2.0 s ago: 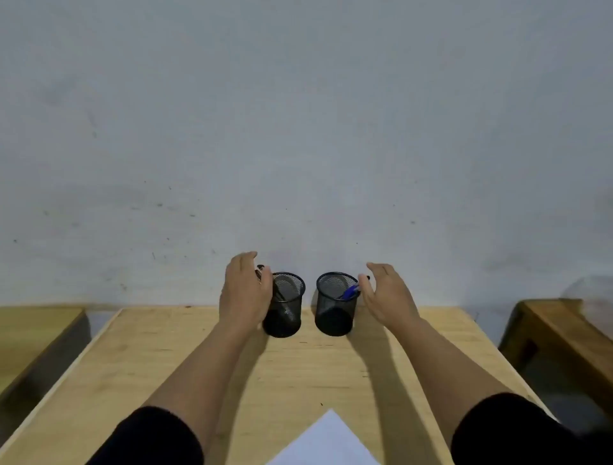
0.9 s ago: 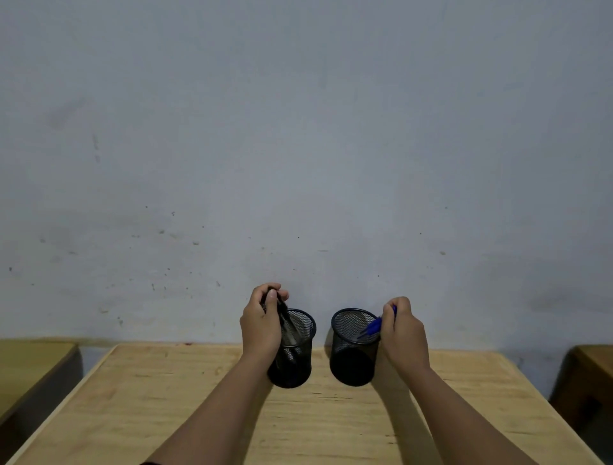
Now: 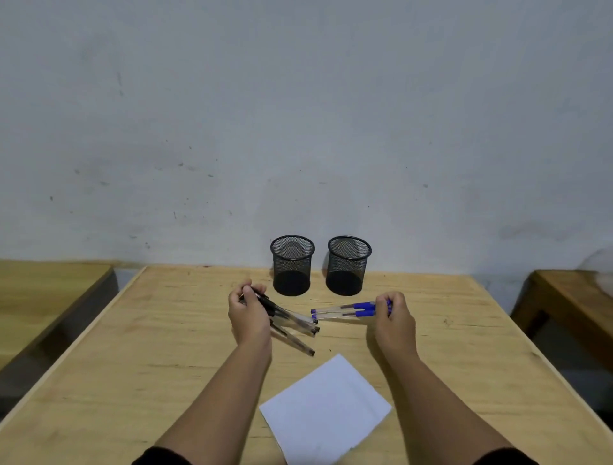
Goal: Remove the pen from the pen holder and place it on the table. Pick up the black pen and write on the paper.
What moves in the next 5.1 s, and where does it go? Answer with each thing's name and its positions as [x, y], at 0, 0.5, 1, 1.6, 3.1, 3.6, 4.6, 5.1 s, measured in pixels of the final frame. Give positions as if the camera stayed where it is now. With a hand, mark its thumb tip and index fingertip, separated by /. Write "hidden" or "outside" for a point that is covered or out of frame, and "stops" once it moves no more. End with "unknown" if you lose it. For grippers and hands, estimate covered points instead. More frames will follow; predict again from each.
black gel pen: [292, 339] [291, 349] [275, 344] [325, 318] [357, 362] [332, 376] [324, 379] [326, 377]
pair of blue gel pens: [352, 311] [338, 314] [338, 328] stops
clear pen cap with black clip: hidden hidden [244, 342] [279, 340] [271, 363] stops
left hand: [246, 288]/[254, 279] [253, 296]/[255, 296] [251, 337]/[255, 330] [283, 335]/[285, 329] [283, 449]/[283, 439] [283, 448]/[276, 444] stops
right hand: [382, 295]/[377, 303] [364, 306]/[368, 309] [279, 350]/[289, 343] [295, 324]/[294, 331] [325, 381]/[316, 379] [303, 403]/[298, 414] [295, 411]/[291, 419] [296, 408]/[292, 416]

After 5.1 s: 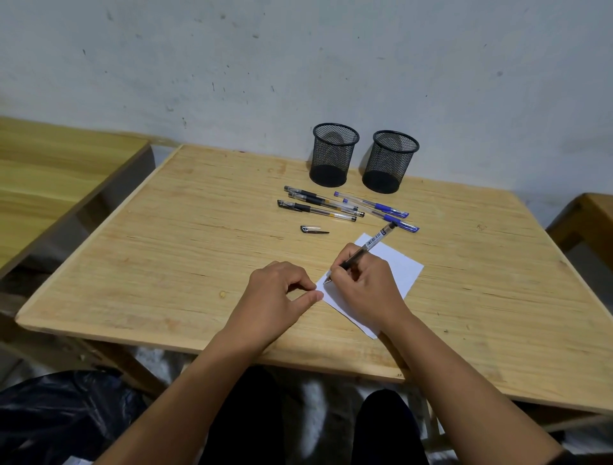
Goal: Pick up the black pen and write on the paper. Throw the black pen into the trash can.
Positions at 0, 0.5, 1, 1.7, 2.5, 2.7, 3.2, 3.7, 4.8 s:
black gel pen: [361, 252] [364, 249] [391, 234] [382, 223] [348, 228] [340, 246] [407, 242] [593, 323] outside
clear pen cap with black clip: [314, 230] [314, 230] [314, 230] [326, 232] [310, 208] [318, 202] [398, 196] outside hidden
left hand: [322, 293]/[315, 289] [322, 293]/[315, 290] [312, 224]/[309, 211] [326, 229]/[331, 225] [297, 202]/[309, 193] [313, 195]/[322, 172] [355, 201]/[345, 186] [522, 266]/[493, 239] outside
right hand: [335, 267]/[331, 273] [338, 264]/[335, 270] [365, 229]/[351, 235] [367, 219]/[363, 230] [365, 236]/[356, 240] [340, 246]/[334, 245] [394, 211]/[391, 211] [610, 285]/[602, 290] outside

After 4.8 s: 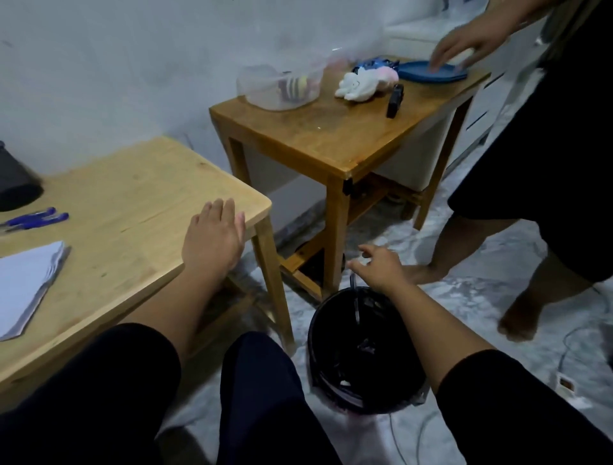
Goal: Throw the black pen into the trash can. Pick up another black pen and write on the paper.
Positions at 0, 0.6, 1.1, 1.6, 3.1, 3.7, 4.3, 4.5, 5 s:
folded white paper: [21, 286] [21, 286] [21, 286] [21, 286] [21, 286] outside outside stops
left hand: [240, 215]/[231, 202] [114, 148]/[99, 151] outside outside outside outside stops
right hand: [346, 260]/[358, 247] [187, 148]/[198, 138] outside outside outside outside outside outside outside

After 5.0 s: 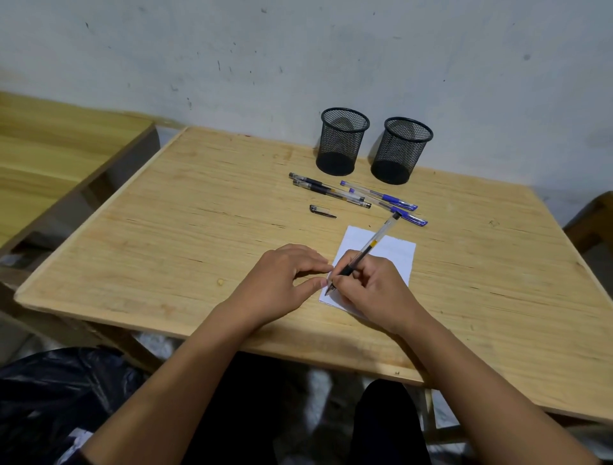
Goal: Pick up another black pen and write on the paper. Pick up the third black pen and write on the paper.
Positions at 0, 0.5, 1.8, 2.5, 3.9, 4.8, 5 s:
black gel pen: [363, 254] [366, 257] [365, 259] [366, 257] [414, 211] [404, 200] [398, 207]
clear pen cap with black clip: [322, 211] [322, 211] [322, 211] [322, 211] [324, 213] [350, 214] [346, 225]
left hand: [327, 279]/[333, 265] [327, 279]/[332, 265] [326, 279]/[332, 264] [327, 278]/[333, 264] [325, 207]/[326, 193] [345, 216]/[355, 211] [342, 225]/[350, 223]
right hand: [333, 278]/[328, 282] [332, 280]/[328, 284] [331, 282]/[330, 287] [335, 279]/[329, 284] [381, 212]/[380, 214] [370, 204]/[371, 211] [363, 215]/[365, 219]

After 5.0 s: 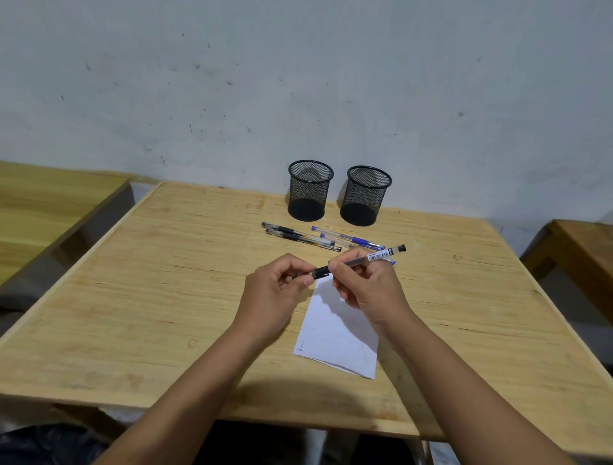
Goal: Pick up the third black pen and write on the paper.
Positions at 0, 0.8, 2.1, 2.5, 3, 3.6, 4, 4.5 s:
black gel pen: [354, 262] [283, 280] [257, 260] stops
black gel pen: [304, 240] [304, 240] [304, 240] [302, 242] [340, 226] [390, 260] [440, 270] [404, 285]
clear pen cap with black clip: [314, 275] [292, 228] [266, 249] stops
clear pen cap with black clip: [274, 232] [274, 232] [274, 232] [276, 234] [298, 224] [341, 242] [310, 240] [320, 260]
left hand: [311, 275]/[317, 273] [276, 238]/[276, 228] [258, 237]/[261, 225] [268, 232]/[273, 227] [295, 228]/[302, 220] [336, 242]/[343, 239] [296, 240]/[302, 238] [308, 265]/[315, 254]
right hand: [330, 264]/[331, 269] [281, 279]/[287, 260] [313, 238]/[314, 230] [315, 241]/[314, 242] [321, 222]/[322, 221] [363, 245]/[359, 252] [406, 255]/[404, 263] [368, 280]/[362, 275]

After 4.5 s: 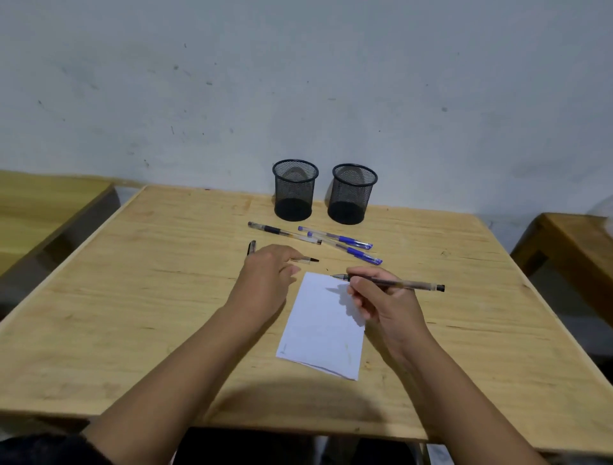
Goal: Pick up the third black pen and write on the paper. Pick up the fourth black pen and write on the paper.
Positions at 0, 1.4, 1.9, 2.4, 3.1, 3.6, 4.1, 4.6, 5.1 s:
black gel pen: [389, 283] [326, 294] [328, 292] [327, 291] [382, 277] [381, 255] [379, 247] [376, 261] [285, 292]
clear pen cap with black clip: [306, 259] [304, 259] [304, 259] [304, 259] [304, 259] [315, 250] [327, 256] [322, 265] [267, 242]
left hand: [292, 264]/[300, 253] [282, 344]/[282, 336] [284, 346]/[283, 338] [282, 345]/[283, 337] [297, 269]/[300, 254] [312, 249]/[316, 245] [325, 254]/[334, 251] [317, 262]/[330, 260] [271, 233]/[278, 219]
right hand: [353, 278]/[346, 273] [298, 320]/[292, 328] [299, 319]/[294, 327] [299, 317]/[294, 326] [350, 266]/[341, 262] [360, 247]/[353, 252] [356, 241]/[353, 250] [354, 258]/[348, 252] [274, 296]/[278, 272]

